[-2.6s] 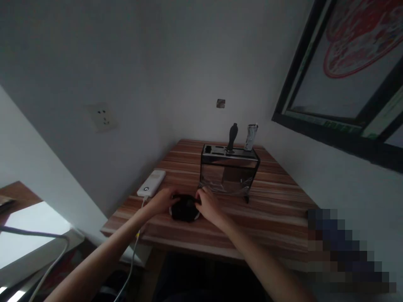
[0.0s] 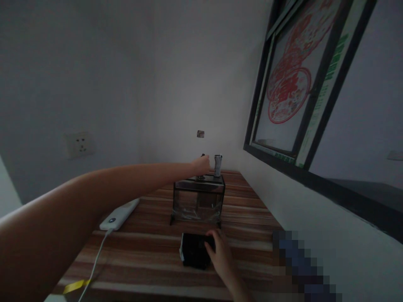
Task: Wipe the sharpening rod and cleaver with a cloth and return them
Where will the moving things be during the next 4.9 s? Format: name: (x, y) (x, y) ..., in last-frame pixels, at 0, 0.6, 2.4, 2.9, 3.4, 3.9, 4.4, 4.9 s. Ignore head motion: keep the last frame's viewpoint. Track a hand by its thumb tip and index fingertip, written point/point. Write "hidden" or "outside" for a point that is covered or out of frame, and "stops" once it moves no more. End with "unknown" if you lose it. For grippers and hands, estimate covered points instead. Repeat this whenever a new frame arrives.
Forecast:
black cloth with white edging: (196, 251) (197, 251) (196, 245) (203, 253) (198, 252) (193, 242) (196, 244) (199, 244)
steel sharpening rod with black handle: hidden (202, 167) hidden (200, 244) (197, 239) (204, 234) (207, 234) (209, 235)
right hand: (210, 243)/(206, 237) (210, 242)/(206, 237) (207, 251)/(209, 248) (211, 245)/(212, 240) (227, 244)/(205, 247) (191, 250)/(195, 231) (189, 249)/(193, 238) (194, 247)/(196, 238)

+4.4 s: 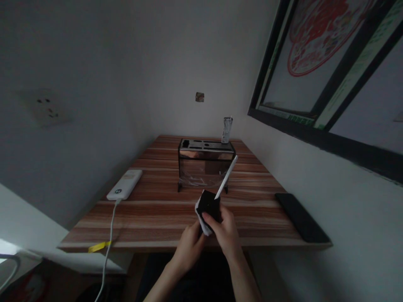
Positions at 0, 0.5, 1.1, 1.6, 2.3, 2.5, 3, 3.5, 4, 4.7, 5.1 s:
black cloth with white edging: (208, 208) (211, 208) (225, 192) (242, 167) (228, 178) (211, 198) (209, 206) (222, 200) (244, 179) (228, 184) (212, 206)
steel sharpening rod with black handle: (216, 198) (218, 199) (217, 208) (220, 203) (217, 203) (216, 189) (216, 195) (221, 204) (223, 208) (219, 204) (218, 196)
left hand: (205, 230)/(210, 231) (207, 230)/(211, 228) (211, 230)/(213, 229) (210, 230)/(214, 223) (210, 227)/(213, 228) (208, 225)/(211, 224) (206, 228)/(210, 226) (212, 229)/(214, 226) (213, 229)/(216, 226) (210, 228)/(212, 226) (209, 227)/(211, 225)
right hand: (203, 213)/(204, 203) (207, 211)/(208, 203) (222, 194)/(221, 191) (242, 164)/(240, 165) (228, 177)/(225, 180) (208, 198)/(208, 197) (203, 210)/(205, 200) (218, 201)/(219, 197) (242, 178)/(240, 178) (229, 183)/(226, 184) (208, 212)/(209, 202)

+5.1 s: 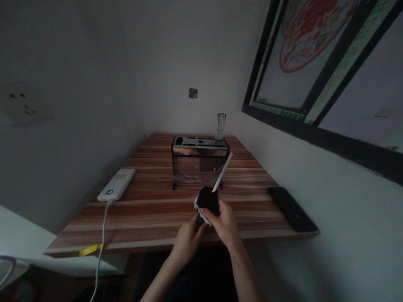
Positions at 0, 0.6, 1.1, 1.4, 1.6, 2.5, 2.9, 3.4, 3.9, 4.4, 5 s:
black cloth with white edging: (207, 203) (213, 203) (239, 189) (261, 177) (268, 177) (209, 206) (216, 204) (247, 193) (260, 188) (209, 207) (213, 208)
steel sharpening rod with black handle: (213, 192) (217, 195) (222, 209) (225, 210) (225, 213) (214, 198) (220, 202) (224, 216) (225, 218) (213, 199) (218, 200)
left hand: (205, 223)/(207, 221) (206, 224)/(208, 223) (209, 230)/(210, 229) (209, 233)/(210, 232) (208, 234)/(208, 236) (205, 227)/(208, 224) (206, 227)/(210, 227) (209, 234)/(209, 236) (209, 236)/(209, 234) (204, 229)/(206, 224) (206, 230)/(209, 226)
right hand: (203, 209)/(204, 198) (208, 204)/(209, 197) (235, 191)/(235, 187) (261, 177)/(260, 174) (270, 176)/(269, 174) (203, 210)/(205, 201) (213, 206)/(213, 200) (247, 193)/(246, 189) (262, 187)/(260, 183) (203, 212)/(204, 205) (208, 210)/(209, 204)

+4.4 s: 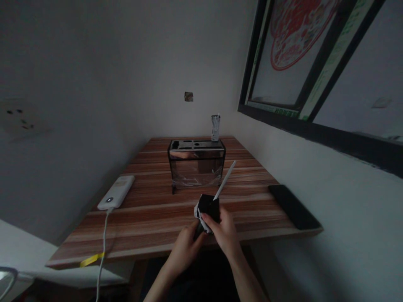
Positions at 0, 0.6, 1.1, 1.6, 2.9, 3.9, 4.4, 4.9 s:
black cloth with white edging: (208, 210) (211, 210) (224, 198) (245, 177) (210, 210) (249, 177) (239, 181) (210, 210)
steel sharpening rod with black handle: (213, 201) (217, 202) (217, 212) (221, 210) (216, 201) (221, 212) (218, 210) (215, 202)
left hand: (204, 232)/(206, 227) (206, 233)/(210, 229) (208, 232)/(210, 233) (208, 235)/(211, 231) (206, 232)/(209, 227) (209, 235)/(211, 233) (207, 234)/(209, 234) (205, 232)/(208, 228)
right hand: (201, 215)/(203, 208) (207, 212)/(208, 206) (221, 199)/(221, 196) (244, 176)/(244, 174) (205, 212)/(206, 206) (248, 177)/(248, 174) (239, 180)/(236, 178) (205, 216)/(207, 206)

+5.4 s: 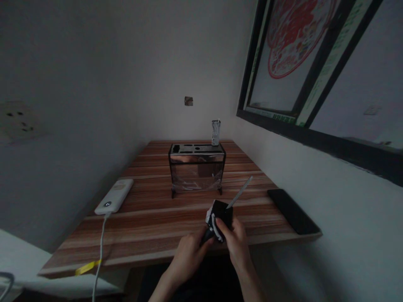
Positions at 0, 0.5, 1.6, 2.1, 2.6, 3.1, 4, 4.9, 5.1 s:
black cloth with white edging: (219, 216) (240, 200) (212, 216) (227, 209) (246, 195) (279, 184) (209, 212) (211, 214) (210, 216)
steel sharpening rod with black handle: (223, 213) (225, 219) (218, 207) (222, 219) (226, 219) (223, 216) (212, 210) (215, 206) (216, 207)
left hand: (210, 239)/(213, 237) (210, 242)/(212, 239) (206, 238)/(209, 232) (210, 242)/(212, 239) (210, 244)/(212, 243) (209, 242)/(210, 241) (206, 232)/(206, 243) (206, 238)/(209, 237) (203, 240)/(208, 239)
right hand: (217, 219)/(217, 214) (238, 200)/(238, 197) (207, 220)/(208, 212) (226, 211)/(225, 206) (246, 195)/(246, 191) (284, 182)/(283, 179) (210, 219)/(207, 211) (203, 221)/(207, 210) (202, 223)/(207, 212)

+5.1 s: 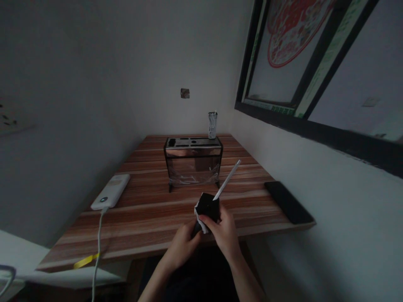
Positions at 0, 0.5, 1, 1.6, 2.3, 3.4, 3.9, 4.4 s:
black cloth with white edging: (207, 209) (207, 210) (228, 196) (251, 172) (220, 196) (221, 200) (246, 174) (235, 182)
steel sharpening rod with black handle: (213, 200) (212, 203) (217, 211) (219, 209) (213, 208) stops
right hand: (199, 215)/(204, 205) (201, 215)/(202, 208) (224, 197)/(223, 195) (251, 171)/(251, 168) (215, 197)/(215, 197) (215, 200)/(216, 197) (243, 171)/(244, 170) (232, 180)/(232, 178)

